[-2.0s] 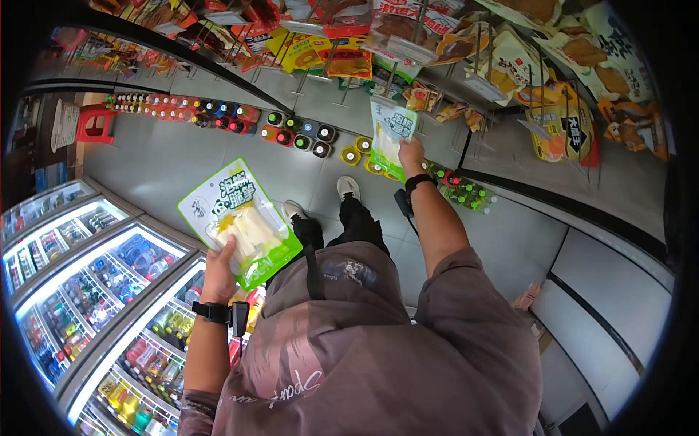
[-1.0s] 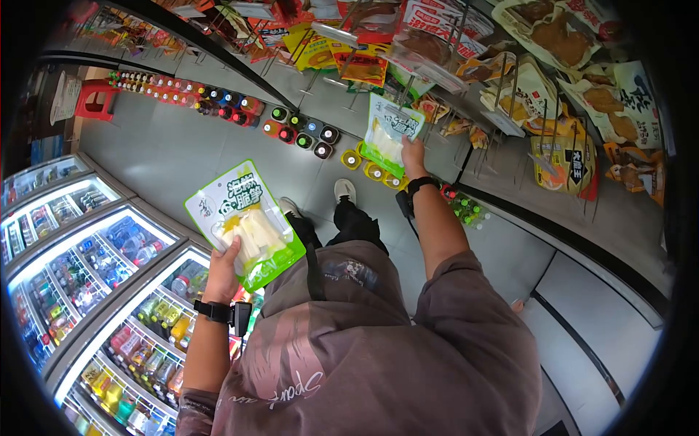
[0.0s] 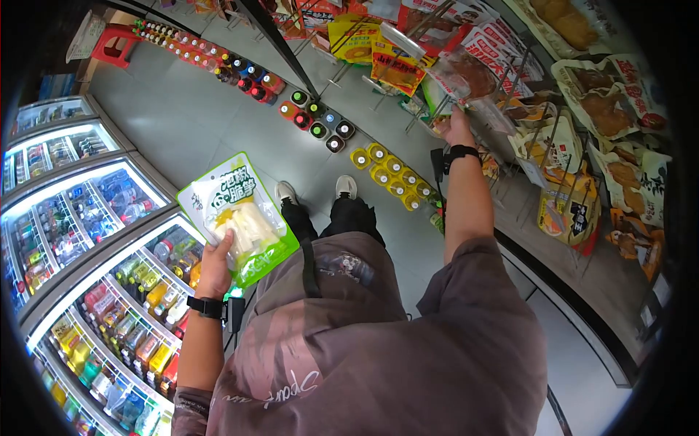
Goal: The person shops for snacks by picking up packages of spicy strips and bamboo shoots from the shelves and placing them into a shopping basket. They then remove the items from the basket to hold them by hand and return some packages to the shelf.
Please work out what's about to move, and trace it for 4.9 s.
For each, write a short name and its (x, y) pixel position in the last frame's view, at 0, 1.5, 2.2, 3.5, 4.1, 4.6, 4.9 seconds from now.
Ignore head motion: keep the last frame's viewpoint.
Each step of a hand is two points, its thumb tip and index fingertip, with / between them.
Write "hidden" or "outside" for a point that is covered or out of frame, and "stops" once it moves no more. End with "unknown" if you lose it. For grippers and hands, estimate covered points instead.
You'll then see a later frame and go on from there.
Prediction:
white and green bamboo shoot pouch: (238, 219) (409, 154) (412, 151) (435, 101) (432, 93) hidden hidden
left hand: (231, 232)/(233, 223) (258, 233)/(264, 229) (257, 235)/(263, 231) (239, 250)/(242, 247) (190, 220)/(196, 217) (135, 192)/(142, 190) (110, 177)/(115, 176)
right hand: (451, 106)/(446, 108) (419, 156)/(421, 154) (421, 156)/(423, 154) (452, 108)/(442, 112) (378, 191)/(378, 200) (220, 120)/(229, 121) (178, 88)/(183, 89)

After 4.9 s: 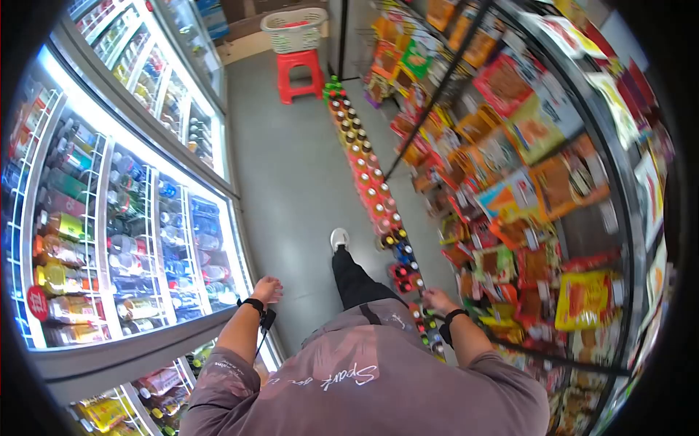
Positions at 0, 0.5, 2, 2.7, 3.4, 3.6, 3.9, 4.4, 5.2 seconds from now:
green pack of long bamboo shoots: hidden hidden (310, 33) (307, 33) (301, 25) (298, 17) outside (304, 35) (306, 263)
green pack of long bamboo shoots: hidden hidden (296, 31) (299, 34) (294, 25) (292, 16) outside (302, 25) (355, 222)
left hand: (278, 282)/(278, 281) (236, 222)/(238, 226) (288, 30)/(290, 27) (301, 31)/(303, 30) (296, 22)/(294, 21) (295, 13)/(293, 11) outside (311, 18)/(323, 20) (374, 228)/(386, 240)
right hand: (423, 294)/(421, 295) (364, 144)/(363, 149) (335, 77)/(334, 84) (306, 33)/(307, 39) (291, 66)/(290, 71) (294, 72)/(294, 77) (301, 78)/(301, 84) (290, 30)/(309, 37) (289, 267)/(297, 281)

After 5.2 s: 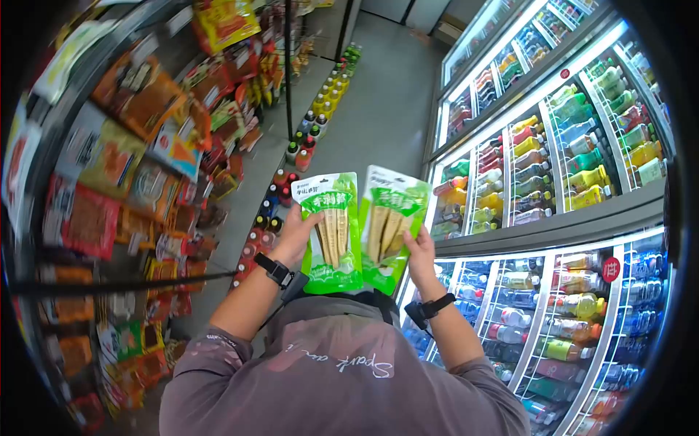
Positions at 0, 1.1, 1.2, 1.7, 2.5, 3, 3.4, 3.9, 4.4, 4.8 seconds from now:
green pack of long bamboo shoots: (390, 229) (420, 55) (411, 45) (356, 27) (331, 31) (325, 31) (313, 27) (304, 24) stops
green pack of long bamboo shoots: (330, 232) (319, 141) (326, 126) (338, 93) (388, 81) (402, 96) (399, 90) (400, 84) (352, 28) (347, 41)
left hand: (322, 215)/(319, 201) (317, 128)/(314, 129) (321, 114)/(318, 116) (332, 90)/(321, 91) (381, 80)/(374, 86) (394, 95)/(388, 102) (395, 89)/(388, 96) (395, 84)/(389, 89) (352, 27)/(344, 31) (359, 47)/(352, 51)
right hand: (404, 234)/(405, 222) (427, 61)/(425, 61) (417, 50)/(415, 50) (355, 33)/(352, 33) (329, 39)/(326, 41) (323, 40)/(320, 41) (307, 35)/(305, 36) (312, 41)/(310, 42) (356, 24)/(344, 27) (343, 38)/(341, 39)

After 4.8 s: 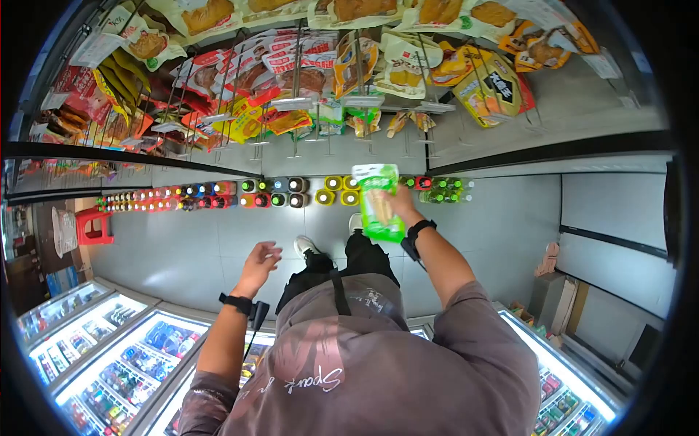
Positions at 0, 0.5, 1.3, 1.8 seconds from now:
green pack of long bamboo shoots: (379, 203) (374, 162) (370, 150) (361, 111)
left hand: (277, 257)/(274, 245) (258, 305)/(257, 302) (263, 302)/(262, 298) (268, 308)/(267, 305)
right hand: (379, 193)/(385, 189) (377, 156)/(380, 152) (374, 138)/(374, 138) (377, 114)/(378, 120)

